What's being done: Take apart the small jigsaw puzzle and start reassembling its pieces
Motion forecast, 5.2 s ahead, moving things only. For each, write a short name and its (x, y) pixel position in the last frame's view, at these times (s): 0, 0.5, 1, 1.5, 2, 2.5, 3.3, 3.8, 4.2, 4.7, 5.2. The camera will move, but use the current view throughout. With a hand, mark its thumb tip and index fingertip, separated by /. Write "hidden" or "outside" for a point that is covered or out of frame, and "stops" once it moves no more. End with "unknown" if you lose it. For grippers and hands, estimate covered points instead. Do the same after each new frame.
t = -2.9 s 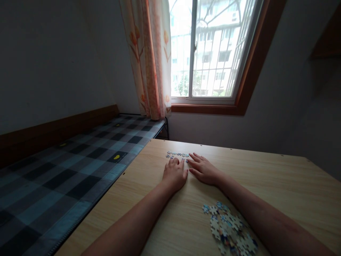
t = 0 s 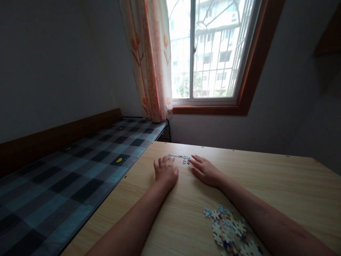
small jigsaw piece: (174, 160) (181, 162) stops
small jigsaw piece: hidden hidden hidden hidden (168, 159) (174, 161) stops
left hand: (176, 166)/(173, 159) (182, 169)/(180, 163) (184, 170)/(180, 162) (185, 171)/(181, 163) (165, 163)/(167, 159) (172, 166)/(173, 162) (175, 167)/(177, 163) (176, 168)/(177, 162) (162, 160)/(166, 159) (166, 161)/(168, 156) (165, 160)/(167, 155)

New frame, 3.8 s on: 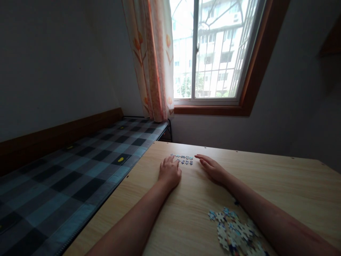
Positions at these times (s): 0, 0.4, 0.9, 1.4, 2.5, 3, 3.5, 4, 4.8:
left hand: (178, 168)/(180, 163) (164, 160)/(168, 160) (168, 161)/(170, 156) (167, 160)/(169, 155) (178, 162)/(180, 158) (175, 161)/(176, 155) (176, 163)/(178, 156) (178, 164)/(180, 159) (183, 164)/(181, 156)
right hand: (200, 160)/(194, 157) (215, 149)/(208, 150) (221, 149)/(216, 148) (238, 157)/(233, 155) (246, 175)/(248, 166) (245, 174)/(247, 164) (244, 175)/(243, 167) (244, 177)/(242, 169) (243, 177)/(241, 169)

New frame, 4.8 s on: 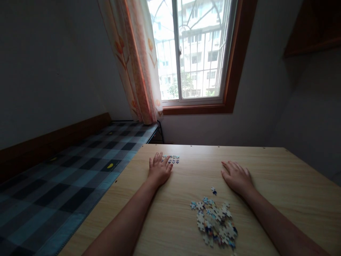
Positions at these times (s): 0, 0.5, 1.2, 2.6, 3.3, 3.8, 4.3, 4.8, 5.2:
left hand: (170, 165)/(169, 157) (164, 163)/(162, 163) (167, 163)/(166, 156) (170, 164)/(171, 163) (170, 158)/(170, 158) (171, 157)/(171, 158) (171, 157)/(171, 158) (166, 155)/(167, 155) (165, 157)/(165, 157)

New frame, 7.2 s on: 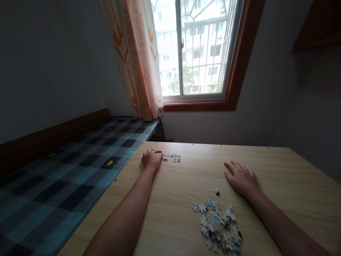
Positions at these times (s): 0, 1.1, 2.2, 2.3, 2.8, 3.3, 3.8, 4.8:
left hand: (161, 153)/(160, 153) (169, 158)/(165, 148) (170, 157)/(167, 150) (171, 157)/(167, 150) (176, 159)/(172, 149) (168, 158)/(167, 149) (169, 158)/(168, 149) (159, 156)/(158, 148)

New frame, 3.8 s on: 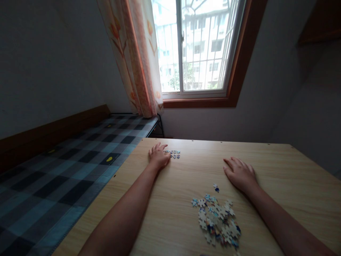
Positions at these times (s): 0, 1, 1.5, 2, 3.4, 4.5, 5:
left hand: (169, 154)/(167, 146) (158, 153)/(157, 145) (160, 154)/(158, 146) (156, 149)/(156, 145) (191, 166)/(191, 163) (202, 192)/(207, 183) (202, 197)/(203, 190)
right hand: (226, 166)/(225, 161) (226, 166)/(225, 161) (226, 166)/(225, 161) (226, 166)/(225, 161) (227, 186)/(219, 182) (228, 195)/(213, 186) (221, 194)/(213, 191)

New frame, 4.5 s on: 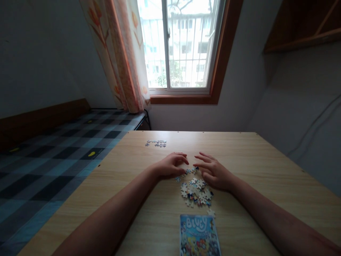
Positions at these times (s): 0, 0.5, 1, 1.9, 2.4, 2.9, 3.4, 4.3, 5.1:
pale jigsaw piece: hidden hidden hidden (190, 175) (187, 170) (188, 167) (179, 164) (151, 151) (151, 148)
left hand: (184, 173)/(188, 165) (184, 177)/(185, 172) (185, 171)/(181, 169) (191, 176)/(191, 177) (180, 166)/(189, 168) (182, 165)/(190, 166) (182, 163)/(181, 165) (148, 147)/(149, 150) (151, 148)/(152, 149)
right hand: (206, 173)/(193, 168) (199, 173)/(194, 171) (199, 175)/(196, 172) (202, 167)/(200, 165) (208, 173)/(197, 174) (203, 168)/(192, 160) (209, 157)/(202, 154) (208, 162)/(202, 162) (210, 164)/(204, 165)

